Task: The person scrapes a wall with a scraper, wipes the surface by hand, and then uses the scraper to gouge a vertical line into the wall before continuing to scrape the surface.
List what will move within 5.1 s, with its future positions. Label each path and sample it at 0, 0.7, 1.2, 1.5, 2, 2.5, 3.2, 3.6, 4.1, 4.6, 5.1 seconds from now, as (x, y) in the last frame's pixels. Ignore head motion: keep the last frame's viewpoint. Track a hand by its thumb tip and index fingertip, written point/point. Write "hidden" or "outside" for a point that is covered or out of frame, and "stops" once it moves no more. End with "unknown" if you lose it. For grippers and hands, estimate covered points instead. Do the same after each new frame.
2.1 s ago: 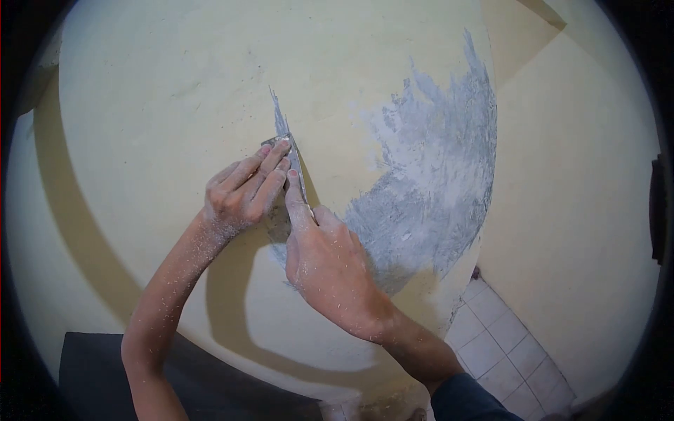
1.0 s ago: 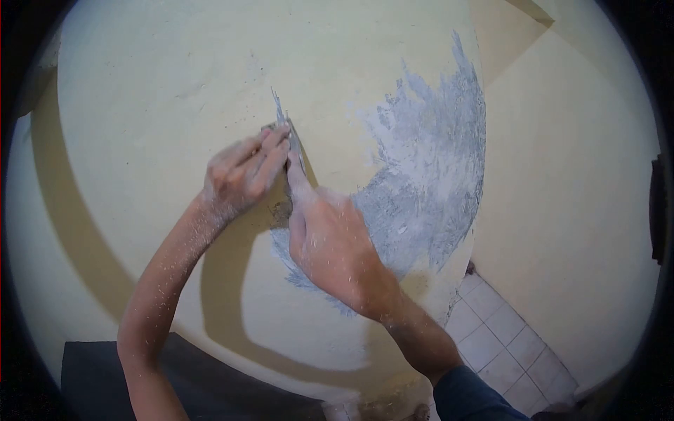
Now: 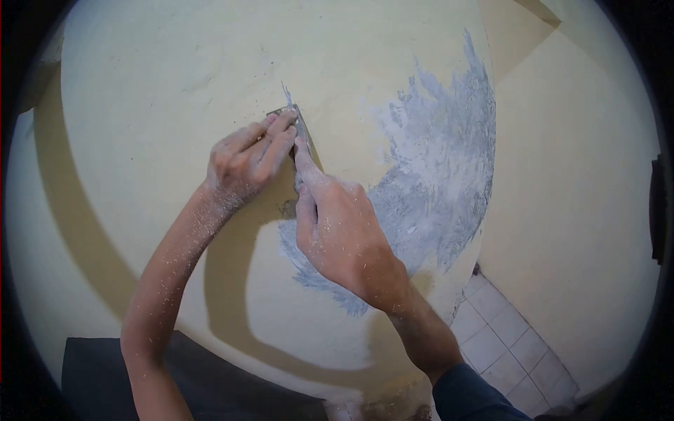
metal scraper with wooden handle: (300, 148) (305, 156) (304, 143) (304, 149) (298, 141) (328, 143) (325, 153) (317, 148) stops
left hand: (278, 138)/(283, 136) (277, 136)/(286, 128) (274, 133)/(287, 122) (278, 138)/(287, 131) (275, 134)/(282, 125) (247, 132)/(259, 103) (245, 131)/(252, 101) (242, 128)/(249, 99) (234, 118)/(238, 85) (232, 118)/(236, 84) (231, 107)/(236, 73)
right hand: (305, 200)/(311, 147) (308, 201)/(314, 145) (310, 189)/(314, 132) (312, 199)/(314, 139) (302, 197)/(308, 137) (332, 184)/(320, 121) (341, 190)/(316, 130) (332, 186)/(313, 128) (331, 184)/(312, 128) (329, 176)/(310, 117) (327, 173)/(309, 113)

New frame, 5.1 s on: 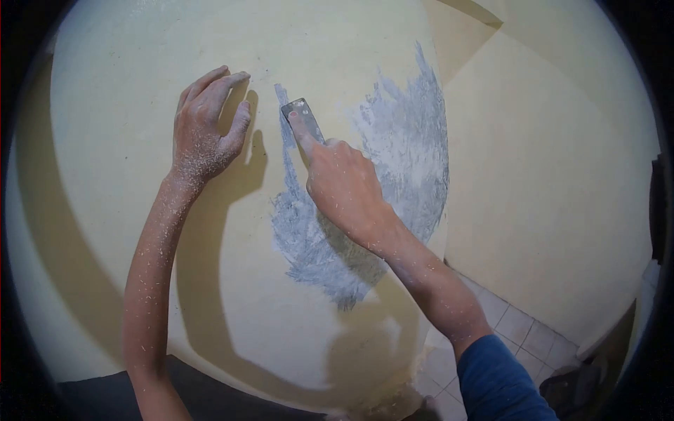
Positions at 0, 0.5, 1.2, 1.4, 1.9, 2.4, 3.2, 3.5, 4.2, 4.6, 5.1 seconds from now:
metal scraper with wooden handle: (311, 139) (371, 183) (463, 236) (455, 240) (443, 253) (397, 256) (364, 197) (363, 200) (345, 139) (308, 127) (295, 133)
left hand: (237, 104)/(243, 75) (263, 93)/(254, 55) (316, 179)/(328, 142) (282, 126)/(278, 74) (323, 186)/(325, 147) (392, 247)/(388, 250) (384, 195)/(368, 193) (351, 166)/(364, 190) (317, 111)/(302, 134) (247, 51)/(239, 26) (246, 65)/(250, 21)
right hand: (322, 158)/(303, 111) (386, 212)/(367, 172) (465, 250)/(457, 225) (460, 256)/(451, 229) (447, 268)/(438, 240) (401, 270)/(398, 234) (388, 237)/(387, 196) (380, 227)/(367, 202) (368, 151)/(355, 116) (322, 159)/(309, 112) (311, 171)/(304, 122)

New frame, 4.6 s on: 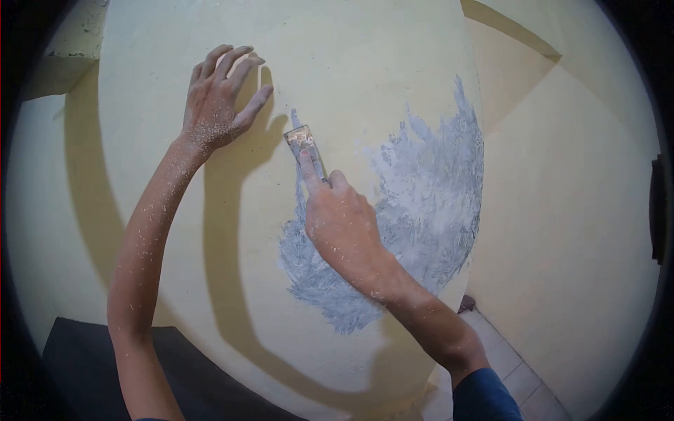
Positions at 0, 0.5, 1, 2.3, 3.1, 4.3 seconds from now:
metal scraper with wooden handle: (313, 168) (302, 172) (298, 167) (317, 156) (314, 146) (314, 148)
left hand: (264, 87)/(257, 61) (267, 98)/(269, 56) (267, 97)/(268, 56) unknown
right hand: (321, 201)/(316, 153) (311, 211)/(312, 162) (307, 203)/(310, 157) (322, 188)/(317, 143) (320, 180)/(311, 134) (323, 171)/(309, 124)

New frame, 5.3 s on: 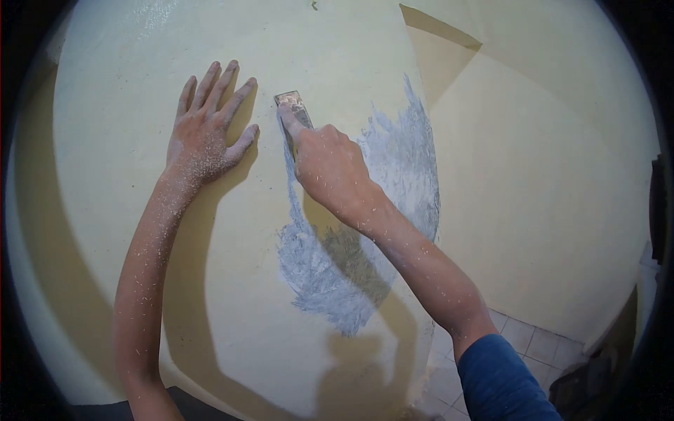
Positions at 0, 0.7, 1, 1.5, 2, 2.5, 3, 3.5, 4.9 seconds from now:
metal scraper with wooden handle: (301, 126) (303, 144) (304, 134) (301, 126) (297, 117) (299, 112) (305, 123) (303, 120) (299, 112)
right hand: (314, 155)/(293, 111) (313, 161)/(296, 120) (316, 153)/(297, 116) (313, 143)/(294, 106) (310, 140)/(289, 103) (315, 140)/(294, 100) (318, 149)/(298, 108) (315, 141)/(298, 102) (310, 135)/(292, 97)

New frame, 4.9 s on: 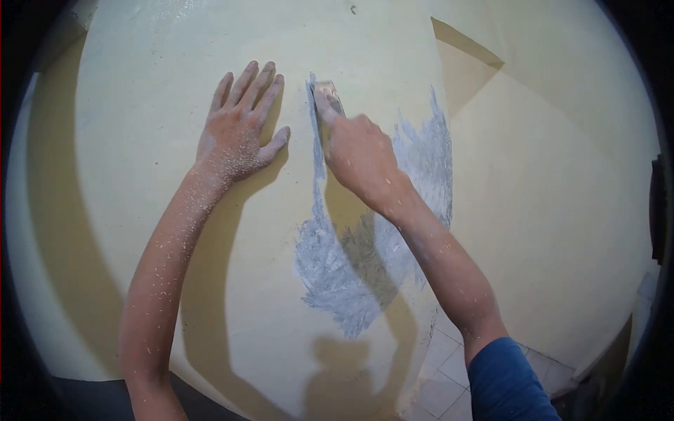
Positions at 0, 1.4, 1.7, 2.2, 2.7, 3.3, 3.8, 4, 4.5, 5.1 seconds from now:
metal scraper with wooden handle: (334, 112) (486, 223) (497, 250) (427, 293) (361, 238) (346, 237) (344, 238) (344, 238) (347, 247) (341, 240)
left hand: (276, 126)/(278, 74) (380, 184)/(390, 145) (369, 165)/(362, 130) (413, 291)/(417, 297) (338, 227)/(347, 241) (326, 223)/(338, 240) (324, 226)/(339, 239) (326, 227)/(340, 238) (325, 233)/(337, 246) (323, 224)/(338, 239)
right hand: (343, 135)/(328, 96) (492, 233)/(473, 212) (505, 257)/(491, 242) (443, 306)/(429, 287) (394, 253)/(382, 236) (378, 256)/(367, 238) (378, 265)/(364, 244) (377, 270)/(363, 238) (375, 277)/(360, 244) (376, 270)/(358, 242)

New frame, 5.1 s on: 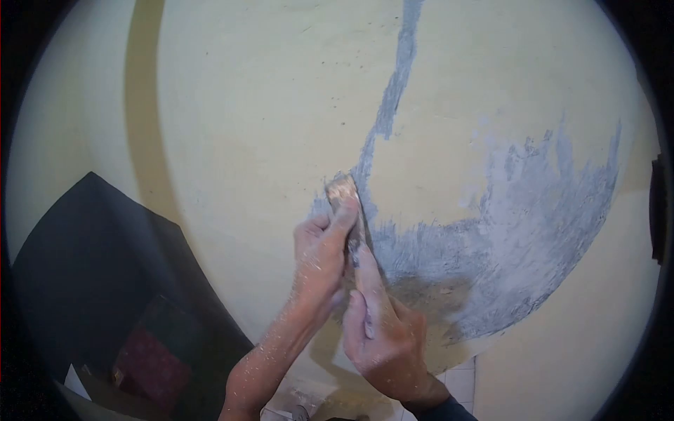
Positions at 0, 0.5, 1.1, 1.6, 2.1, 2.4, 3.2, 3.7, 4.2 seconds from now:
metal scraper with wooden handle: (355, 234) (355, 242) (344, 223) (356, 243) (349, 242) (341, 232) (337, 218) (351, 207) (347, 226)
left hand: (351, 199)/(360, 229) (347, 200)/(360, 226) (344, 197)/(359, 215) (354, 200)/(364, 225) (350, 204)/(354, 235) (344, 190)/(349, 227) (346, 180)/(354, 214) (354, 169)/(354, 219) (354, 184)/(354, 226)
right hand: (360, 303)/(367, 254) (356, 303)/(363, 256) (348, 296)/(354, 249) (352, 299)/(363, 252) (346, 283)/(360, 234) (331, 278)/(345, 221) (320, 273)/(345, 212) (342, 268)/(349, 219) (333, 279)/(342, 234)

